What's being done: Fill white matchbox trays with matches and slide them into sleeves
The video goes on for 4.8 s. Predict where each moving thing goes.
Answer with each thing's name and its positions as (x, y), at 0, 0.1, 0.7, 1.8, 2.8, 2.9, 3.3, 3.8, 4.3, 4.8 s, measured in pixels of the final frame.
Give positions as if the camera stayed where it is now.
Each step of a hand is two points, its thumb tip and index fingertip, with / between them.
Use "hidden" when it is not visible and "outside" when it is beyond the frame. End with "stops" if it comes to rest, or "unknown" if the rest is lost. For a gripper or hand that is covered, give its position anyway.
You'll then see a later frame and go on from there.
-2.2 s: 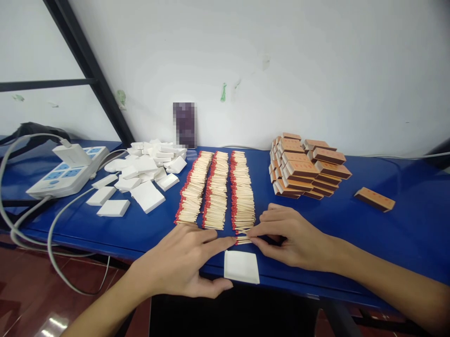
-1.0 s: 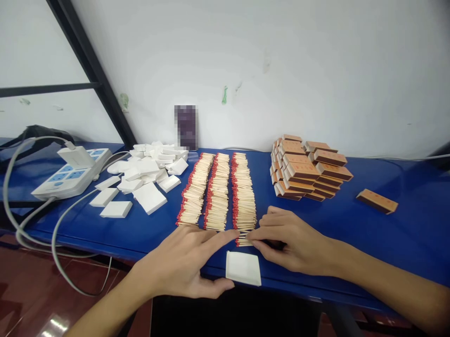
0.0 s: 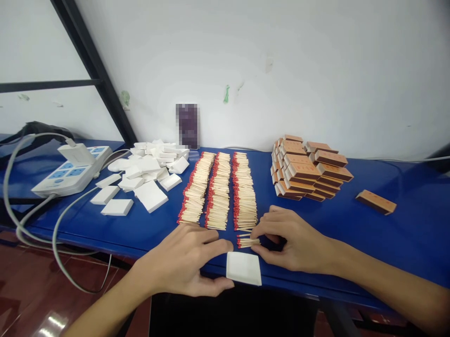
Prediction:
right hand: (254, 246)/(254, 246) (252, 245)/(254, 246) (252, 247)/(256, 249) (253, 232)/(250, 235) (254, 232)/(254, 238) (254, 234)/(254, 239) (253, 231)/(253, 236) stops

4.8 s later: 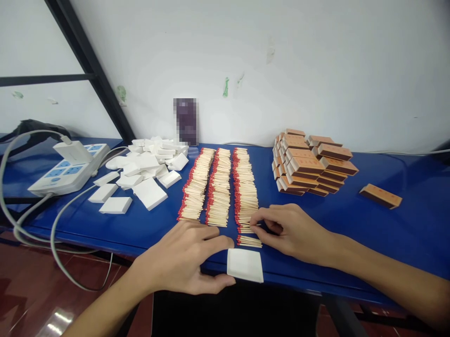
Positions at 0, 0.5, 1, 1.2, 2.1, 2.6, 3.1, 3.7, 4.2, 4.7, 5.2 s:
right hand: (255, 226)/(253, 232) (257, 228)/(253, 237) (257, 228)/(255, 234) (257, 230)/(254, 239) (258, 227)/(263, 242) (256, 225)/(249, 230) (258, 232)/(250, 238) (257, 235)/(246, 236) (253, 242)/(251, 238) (250, 236)/(247, 238) (252, 235)/(247, 241)

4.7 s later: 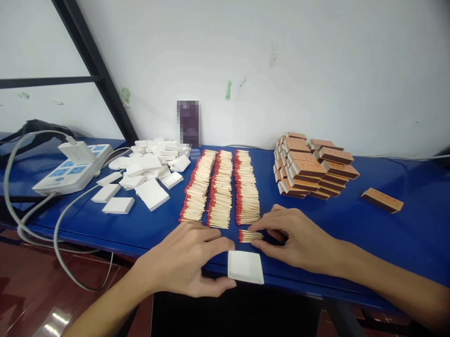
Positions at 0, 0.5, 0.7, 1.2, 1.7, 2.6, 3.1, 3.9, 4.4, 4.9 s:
white matchbox tray: (245, 267) (246, 266) (246, 266) (245, 266) (246, 265) (246, 263) (245, 263) (244, 257) (243, 252) (244, 252)
small bunch of red-tipped matches: (250, 237) (249, 237) (248, 237) (249, 239) (249, 236) (252, 233) (253, 234) (242, 263) (242, 255) (242, 257)
left hand: (228, 280)/(231, 255) (229, 281)/(231, 255) (229, 281)/(232, 254) (230, 281)/(232, 253) (230, 279)/(231, 252) (229, 278)/(231, 254) (229, 279)/(231, 253) (230, 272)/(227, 249) (228, 266)/(232, 240) (228, 266)/(232, 240)
right hand: (252, 238)/(248, 240) (254, 237)/(249, 243) (254, 239)/(248, 245) (256, 239)/(244, 244) (257, 235)/(249, 245) (257, 232)/(247, 239) (259, 233)/(245, 238) (245, 265)/(240, 278) (246, 254)/(237, 255) (249, 255)/(246, 262)

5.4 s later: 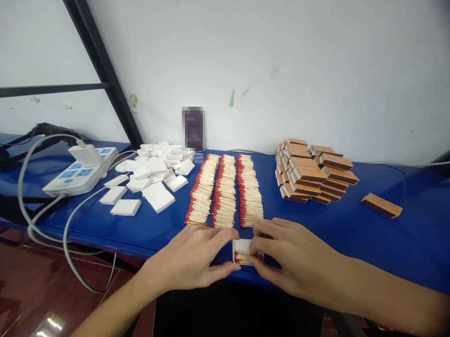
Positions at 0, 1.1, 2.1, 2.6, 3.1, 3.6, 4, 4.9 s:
right hand: (254, 252)/(255, 260) (258, 227)/(254, 231) (257, 231)/(256, 236) (260, 232)/(259, 238) (259, 232)/(257, 237) (258, 230)/(255, 232) (260, 231)/(257, 237) (259, 237)/(255, 243)

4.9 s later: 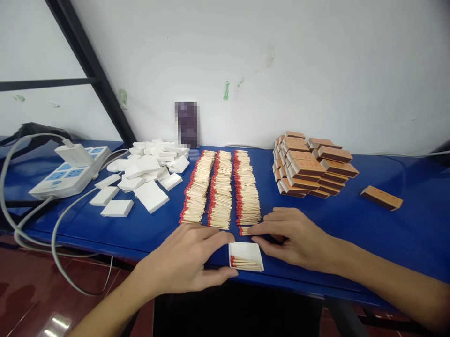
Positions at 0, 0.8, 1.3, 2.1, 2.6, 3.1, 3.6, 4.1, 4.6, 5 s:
small bunch of red-tipped matches: (245, 262) (245, 262) (243, 271) stops
small bunch of red-tipped matches: (249, 230) (250, 233) (252, 237) (250, 238) (252, 240) stops
left hand: (231, 271)/(233, 246) (230, 272)/(231, 245) (228, 278)/(230, 253) stops
right hand: (255, 236)/(251, 242) (255, 233)/(253, 237) (254, 239)/(253, 243) (253, 235)/(253, 240) (253, 242)/(254, 244) (255, 227)/(251, 231) (254, 227)/(252, 231) (256, 229)/(256, 233) stops

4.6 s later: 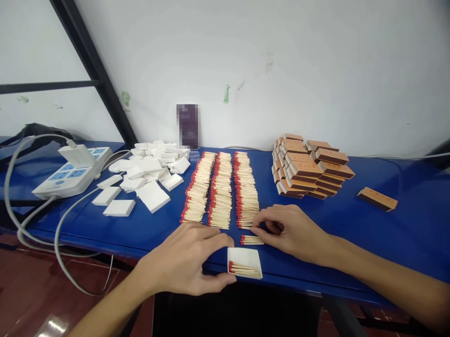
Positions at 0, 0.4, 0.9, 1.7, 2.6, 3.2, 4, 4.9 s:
right hand: (254, 227)/(255, 233) (254, 226)/(256, 232) (256, 225)/(256, 230) (255, 228)/(251, 232) (254, 228)/(249, 233) (255, 226)/(250, 233) (254, 229)/(250, 233) (255, 238)/(246, 227)

